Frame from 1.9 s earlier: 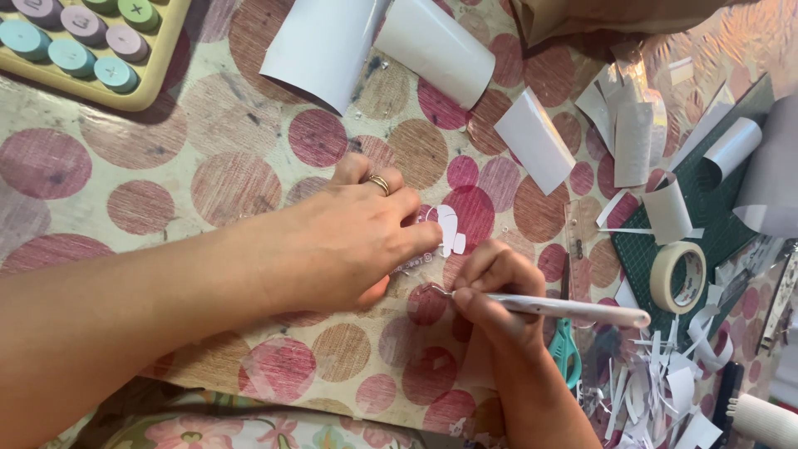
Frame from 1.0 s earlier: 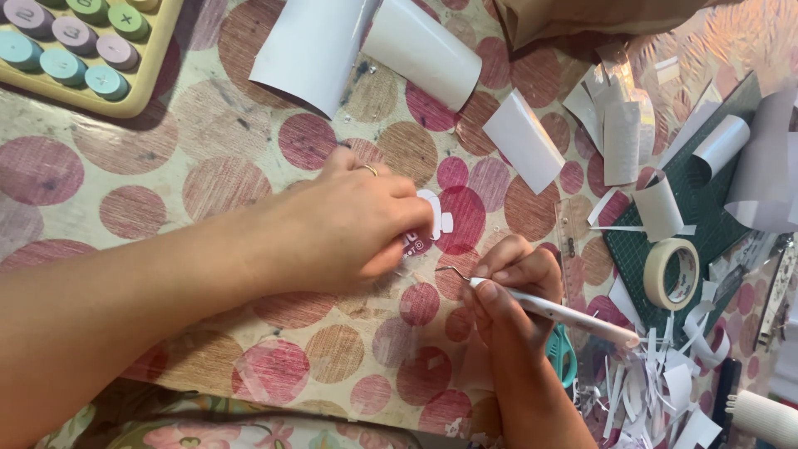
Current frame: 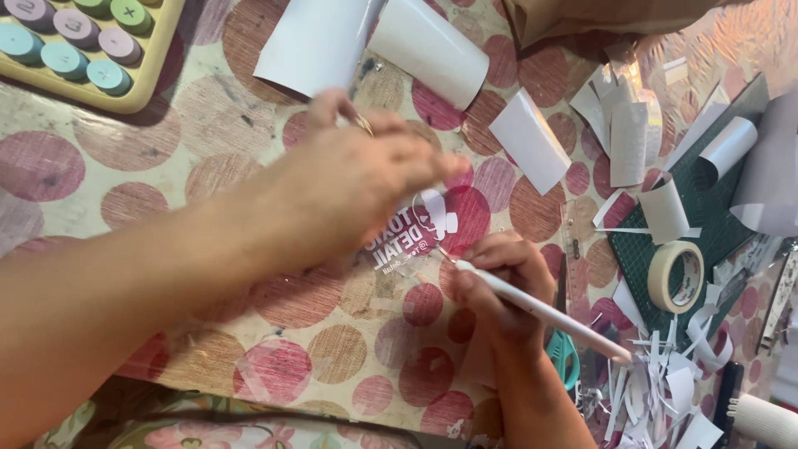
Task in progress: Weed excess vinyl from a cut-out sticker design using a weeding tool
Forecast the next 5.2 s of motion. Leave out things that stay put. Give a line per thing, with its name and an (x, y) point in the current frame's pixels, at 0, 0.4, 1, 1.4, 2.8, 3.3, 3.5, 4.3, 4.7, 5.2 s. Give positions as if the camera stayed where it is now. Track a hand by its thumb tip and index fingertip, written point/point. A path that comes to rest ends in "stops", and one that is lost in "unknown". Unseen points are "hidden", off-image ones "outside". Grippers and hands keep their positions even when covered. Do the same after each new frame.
white hooked weeding tool: (534, 307) (517, 305) (514, 305) (521, 303) (520, 303) (521, 307) (521, 306) (543, 290) (548, 297) (547, 303)
left hand: (387, 192)/(460, 166) (394, 287)/(411, 245) (393, 285)/(417, 233) (391, 287)/(415, 235) (384, 277)/(437, 228) (384, 281)/(432, 229) (384, 278)/(433, 229) (381, 292)/(434, 236) (398, 296)/(427, 240) (409, 274)/(419, 255)
right hand: (460, 274)/(478, 269) (439, 270)/(463, 279) (435, 271)/(464, 281) (440, 270)/(467, 279) (442, 275)/(467, 282) (440, 276)/(466, 285) (441, 275)/(467, 283) (475, 270)/(493, 278) (483, 278)/(499, 277) (483, 281)/(502, 280)

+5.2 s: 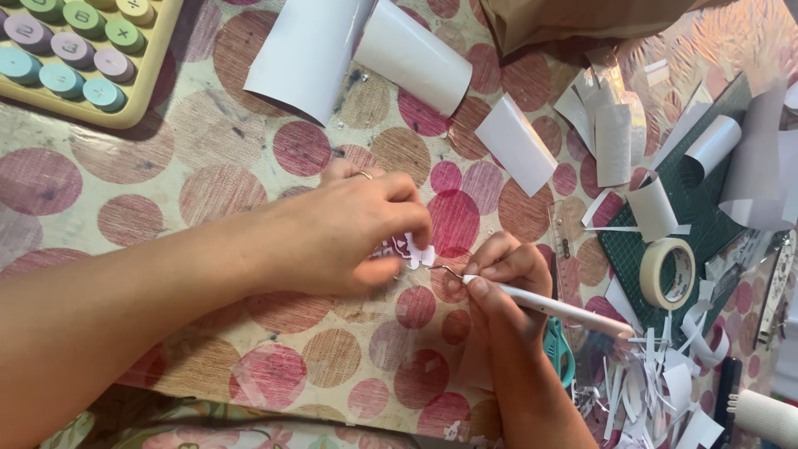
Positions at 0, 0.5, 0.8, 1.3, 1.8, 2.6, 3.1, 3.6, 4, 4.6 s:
white hooked weeding tool: (536, 302) (539, 298) (536, 292) (533, 296) (500, 319) (491, 317) (492, 311) (490, 314) (489, 316) (495, 309)
left hand: (401, 277)/(410, 259) (431, 268)/(405, 272) (418, 159)/(375, 180) (392, 137)/(371, 135) (377, 298)/(397, 254) (365, 301)/(391, 252) (365, 303)/(397, 250) stops
right hand: (474, 282)/(492, 280) (496, 280)/(505, 274) (490, 266)/(502, 269) (481, 271)/(495, 274) (424, 289)/(449, 295) (416, 287)/(445, 294) (420, 286)/(443, 291) (419, 286)/(445, 293) (415, 287)/(444, 295) (423, 286)/(446, 292)

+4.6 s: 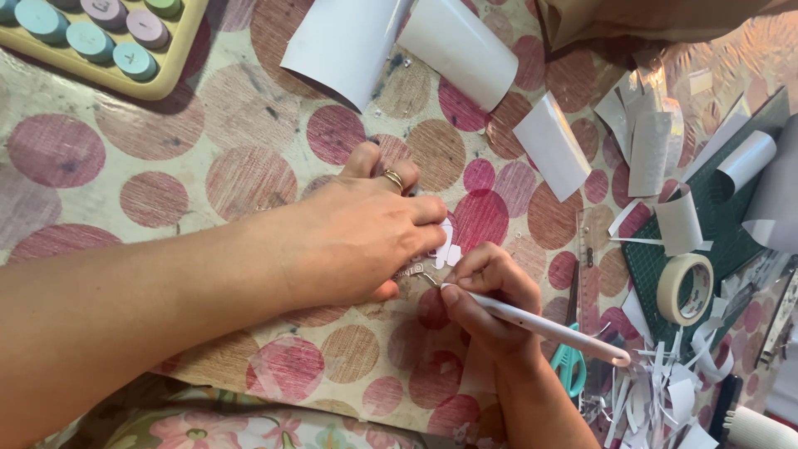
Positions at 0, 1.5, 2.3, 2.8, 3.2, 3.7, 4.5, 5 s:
white hooked weeding tool: (522, 319) (567, 314) (574, 311) (583, 300) (581, 301) (588, 310) stops
left hand: (384, 300)/(422, 248) (387, 298)/(423, 272) (464, 263)/(445, 275) (432, 106)/(476, 35) (410, 186)/(494, 162) (414, 291)/(452, 232) (410, 286)/(468, 218) (400, 279)/(474, 224)
right hand: (448, 289)/(471, 297) (512, 289)/(524, 293) (532, 283)/(542, 284) (548, 264)/(558, 271) (541, 266)/(552, 273) (535, 271)/(550, 278) stops

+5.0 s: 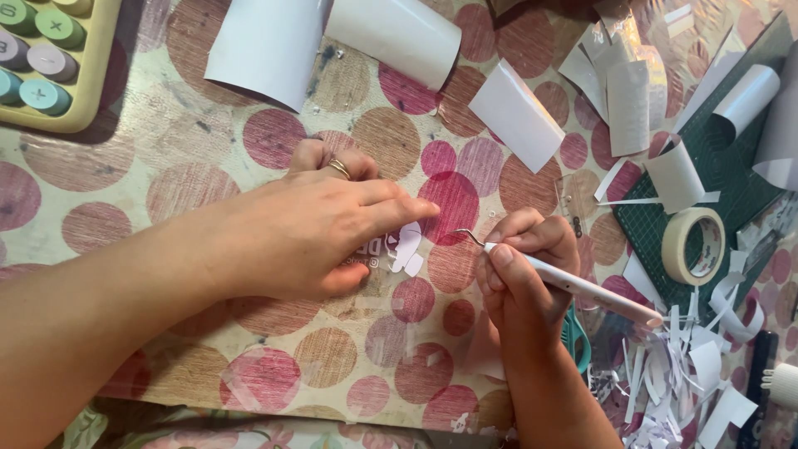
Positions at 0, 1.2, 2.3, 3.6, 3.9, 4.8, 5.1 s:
white hooked weeding tool: (560, 279) (531, 291) (510, 301) (509, 308) stops
left hand: (365, 271)/(434, 206) (367, 286)/(436, 209) stops
right hand: (499, 249)/(517, 253) (443, 271)/(467, 277) (416, 273)/(449, 281) (416, 280)/(449, 285) stops

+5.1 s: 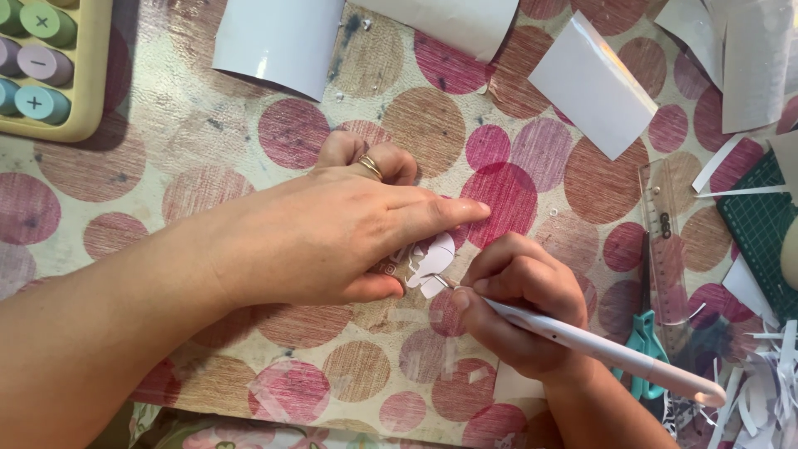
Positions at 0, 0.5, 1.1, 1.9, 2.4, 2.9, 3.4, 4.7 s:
white hooked weeding tool: (572, 338) (658, 295) (676, 285) (700, 322) (593, 397) (582, 405) (604, 380) (650, 322)
white vinyl logo decal on clear film: (399, 254) (445, 260) (434, 240) (455, 261) (459, 315) (463, 331) (460, 320) (444, 290)
left hand: (393, 298)/(477, 206) (445, 305)/(500, 198) (413, 185)/(468, 159) (437, 213)/(496, 199) (461, 263)/(486, 266) (464, 276)/(493, 284) (468, 268)/(501, 283) (441, 227)/(490, 240)
right hand: (453, 295)/(496, 304) (608, 260)/(615, 270) (629, 248)/(621, 255) (647, 273)/(637, 268) (523, 303)/(547, 296) (513, 309)/(533, 311) (553, 277)/(564, 276) (564, 234)/(559, 227)

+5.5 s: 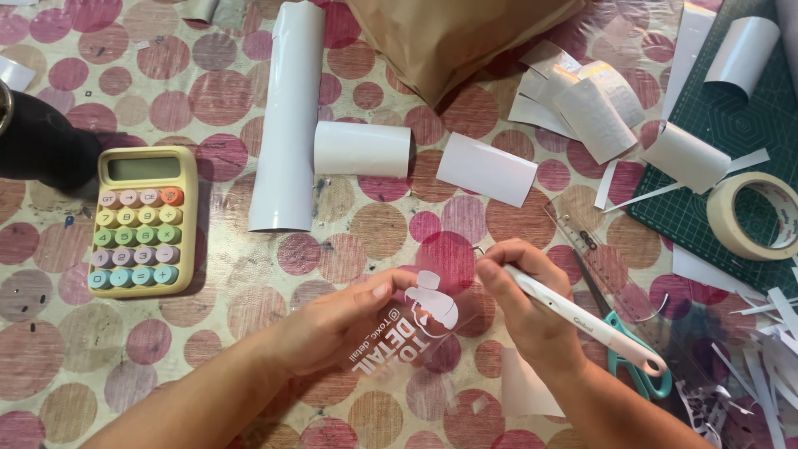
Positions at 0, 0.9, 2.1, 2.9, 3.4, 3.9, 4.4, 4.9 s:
white hooked weeding tool: (569, 311) (521, 305) (465, 339) (489, 321) (529, 299) stops
white vinyl logo decal on clear film: (407, 328) (380, 303) (379, 294) (419, 335) (420, 323) stops
left hand: (391, 286)/(435, 291) (386, 330)/(409, 287) (411, 318)/(388, 263) (401, 321)/(400, 321) (386, 304)/(386, 316) (381, 305)/(389, 310) (382, 307)/(385, 313) (384, 307)/(385, 314)
right hand: (482, 265)/(482, 268) (439, 310)/(462, 306) (425, 306)/(423, 295) (441, 283)/(432, 273) (446, 296)/(472, 298) stops

